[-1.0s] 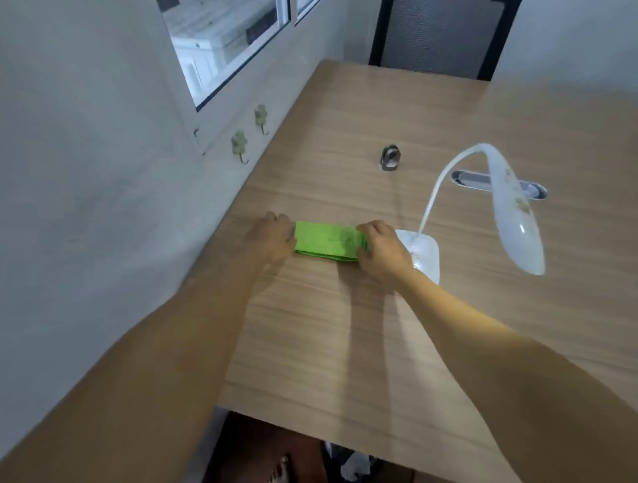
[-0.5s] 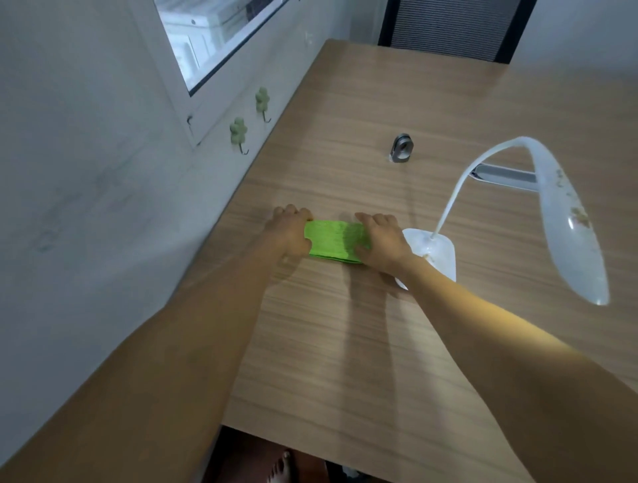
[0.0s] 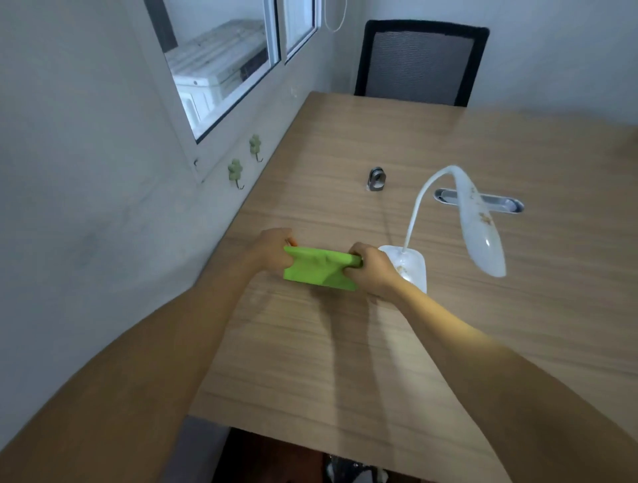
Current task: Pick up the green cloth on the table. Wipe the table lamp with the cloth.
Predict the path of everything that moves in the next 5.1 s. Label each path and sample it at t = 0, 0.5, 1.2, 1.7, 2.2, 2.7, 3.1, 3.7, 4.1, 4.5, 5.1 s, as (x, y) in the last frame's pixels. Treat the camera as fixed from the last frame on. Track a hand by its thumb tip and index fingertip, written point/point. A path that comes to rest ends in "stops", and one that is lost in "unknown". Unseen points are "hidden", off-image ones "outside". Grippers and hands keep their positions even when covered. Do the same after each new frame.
green cloth: (321, 268) (363, 284) (396, 304) (490, 285) (519, 176) (490, 259) (532, 256) (508, 329) (490, 218) (496, 308) (503, 356)
left hand: (292, 261)/(294, 252) (320, 279)/(325, 276) (361, 314)/(362, 300) (386, 230)/(374, 234) (460, 160)/(446, 177) (470, 159)/(444, 173) (471, 159)/(443, 169) (464, 162)/(450, 173) (472, 162)/(450, 176) (466, 160)/(438, 170) (463, 162)/(444, 172)
right hand: (349, 269)/(348, 261) (396, 284)/(405, 271) (399, 296)/(400, 289) (489, 284)/(487, 271) (571, 208)/(536, 163) (561, 280)/(496, 253) (605, 273)/(551, 239) (570, 338)/(500, 310) (549, 235)/(499, 207) (569, 318)/(507, 290) (564, 367)/(500, 336)

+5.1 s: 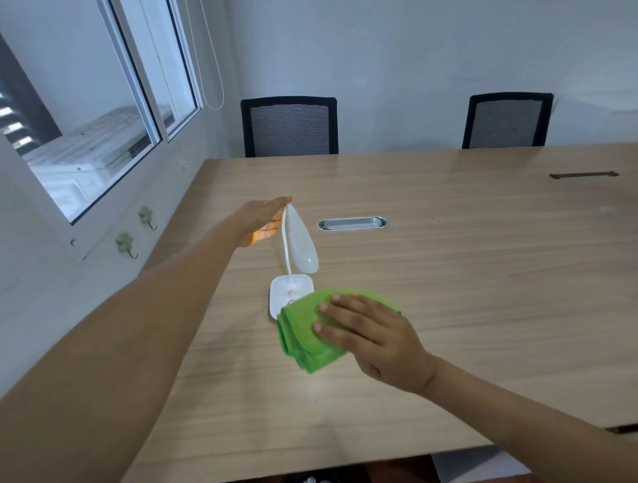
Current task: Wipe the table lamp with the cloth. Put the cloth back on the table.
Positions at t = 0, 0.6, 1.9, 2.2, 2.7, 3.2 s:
green cloth: (319, 327) (292, 291) (278, 295) (274, 331) (300, 311) (330, 292)
left hand: (294, 200)/(290, 209) (237, 330)/(226, 313) (232, 353)/(223, 332) stops
right hand: (352, 320)/(318, 314) (315, 303)/(302, 292) (292, 323)/(283, 307) (289, 336)/(274, 332) (319, 320)/(300, 313) (350, 301)/(334, 290)

